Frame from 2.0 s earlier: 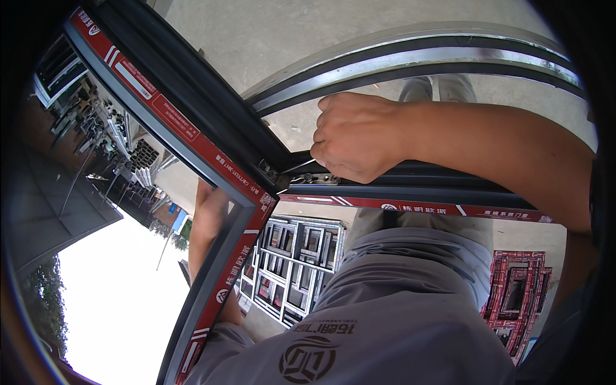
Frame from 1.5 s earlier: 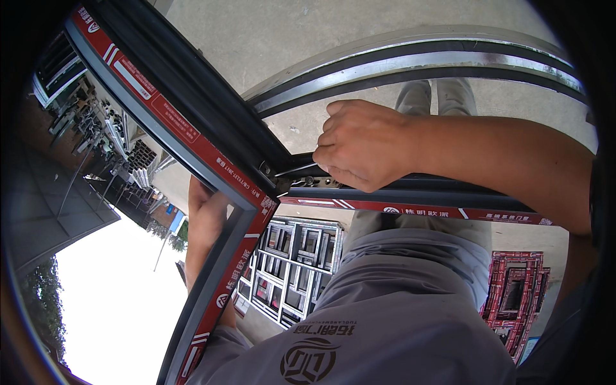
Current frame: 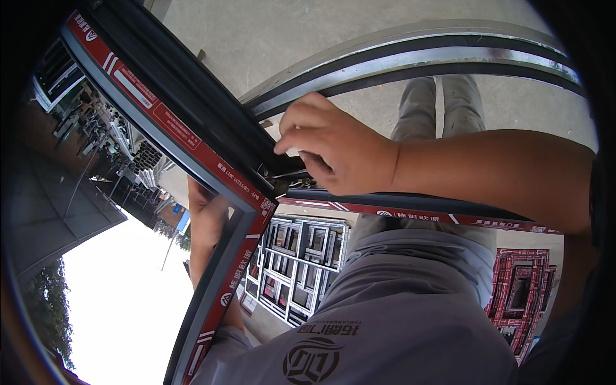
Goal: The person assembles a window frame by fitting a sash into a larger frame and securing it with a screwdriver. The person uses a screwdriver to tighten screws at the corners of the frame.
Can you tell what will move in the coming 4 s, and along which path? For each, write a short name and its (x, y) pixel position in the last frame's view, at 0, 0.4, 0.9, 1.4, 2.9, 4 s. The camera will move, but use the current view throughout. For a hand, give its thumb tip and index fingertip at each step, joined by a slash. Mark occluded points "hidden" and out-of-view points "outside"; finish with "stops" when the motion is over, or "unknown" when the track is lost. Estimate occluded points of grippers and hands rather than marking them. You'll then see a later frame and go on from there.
dark window sash with red tape: (171, 114) (173, 113) (171, 112) (172, 113) (158, 90) (155, 87)
teal T-handle screwdriver: (300, 172) (338, 162) (328, 175) (321, 183) (339, 141) hidden
left hand: (232, 194)/(211, 154) (234, 194)/(211, 153) (233, 193)/(212, 153) (232, 192)/(211, 153) (222, 168)/(210, 128) (403, 273)/(412, 245)
right hand: (307, 157)/(278, 148) (336, 177)/(312, 142) (357, 180)/(352, 170) (351, 181)/(348, 176) (360, 151)/(366, 135) (579, 123)/(520, 46)

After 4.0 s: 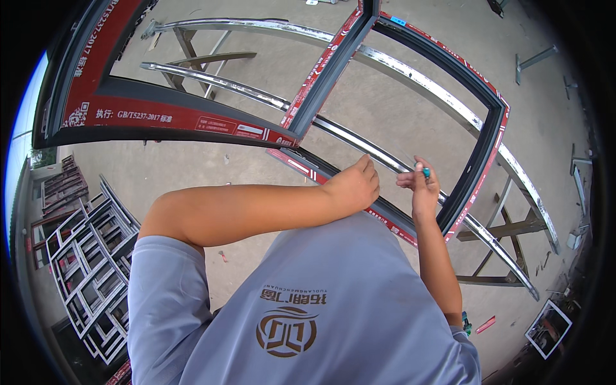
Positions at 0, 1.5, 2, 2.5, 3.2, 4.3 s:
teal T-handle screwdriver: (424, 172) (420, 259) (434, 238) (419, 234) (446, 154) (407, 29)
left hand: (361, 195)/(372, 182) (385, 211)/(394, 197) (381, 212)/(388, 201) (387, 210)/(391, 200) (360, 49)/(352, 43) (358, 23)/(338, 21)
right hand: (420, 163)/(414, 158) (421, 276)/(434, 265) (437, 251)/(444, 245) (431, 236)/(433, 244) (445, 161)/(439, 164) (392, 34)/(408, 35)

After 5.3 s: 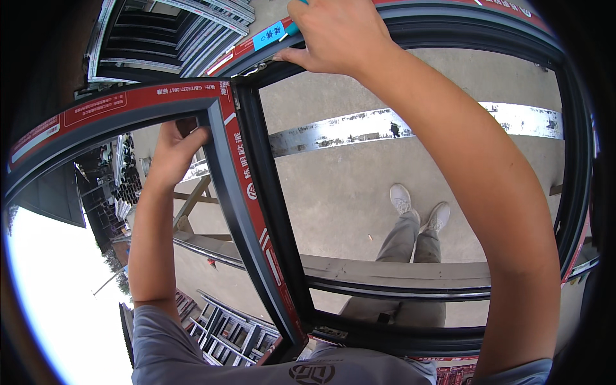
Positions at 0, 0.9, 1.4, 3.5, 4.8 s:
dark window sash with red tape: (255, 212) (251, 208) (243, 211) stops
teal T-handle screwdriver: (292, 30) (250, 53) (230, 66) (297, 74) (306, 73)
left hand: (206, 131)/(203, 106) (205, 133)/(197, 103) (199, 132)/(197, 109) (202, 131)/(199, 108) (194, 124)/(211, 114)
right hand: (293, 53)/(309, 23) (254, 66)/(263, 42) (248, 67)/(249, 50) (288, 78)/(297, 83) (298, 71)/(322, 92)

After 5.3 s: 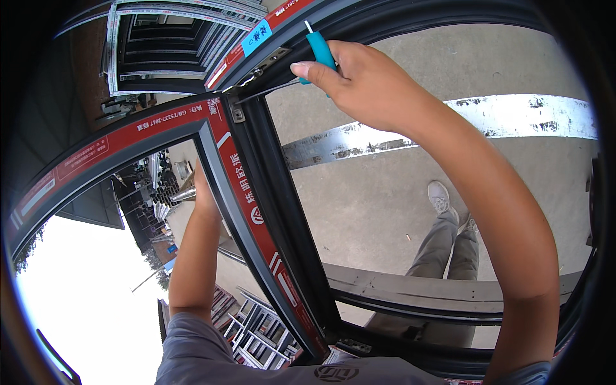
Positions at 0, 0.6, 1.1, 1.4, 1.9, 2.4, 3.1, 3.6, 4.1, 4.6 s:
dark window sash with red tape: (260, 223) (273, 220) (267, 223) (266, 221) (268, 222) (280, 217) (279, 217) (292, 216) stops
left hand: (208, 144)/(231, 136) (188, 76)/(199, 68) (223, 152)/(230, 134) (209, 137)/(233, 130) (219, 135)/(251, 129) (219, 136)/(257, 128) (220, 136)/(258, 128) (244, 134)/(253, 127) (217, 139)/(260, 128) (224, 135)/(256, 124)
right hand: (299, 72)/(333, 91) (301, 78)/(334, 87) (310, 81)/(331, 74) (312, 77)/(334, 65) (309, 78)/(338, 74) (336, 73)/(338, 64) (295, 53)/(307, 66) (315, 58)/(325, 90) (312, 75)/(325, 82) (309, 85)/(327, 87)

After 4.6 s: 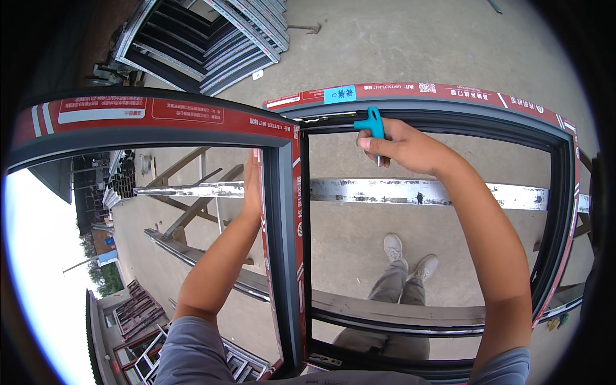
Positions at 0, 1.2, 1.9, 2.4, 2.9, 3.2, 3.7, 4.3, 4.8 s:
dark window sash with red tape: (291, 239) (295, 242) (288, 252) (287, 255) (286, 256) (286, 256) (283, 260) (284, 259) (286, 265)
teal T-handle screwdriver: (361, 125) (404, 198) (382, 190) (387, 189) (382, 190) (368, 193) (341, 187) (361, 187) (364, 184)
left hand: (253, 151)/(278, 151) (264, 150)/(269, 142) (277, 137)/(247, 113) (304, 138)/(279, 112) (304, 138)/(280, 110) (303, 137)/(282, 108) (300, 134)/(285, 123) stops
right hand: (359, 144)/(365, 148) (398, 220)/(391, 193) (372, 217)/(378, 175) (382, 217)/(380, 175) (376, 218)/(376, 177) (365, 218)/(357, 174) (325, 208)/(332, 169) (337, 211)/(350, 179) (355, 213)/(373, 199)

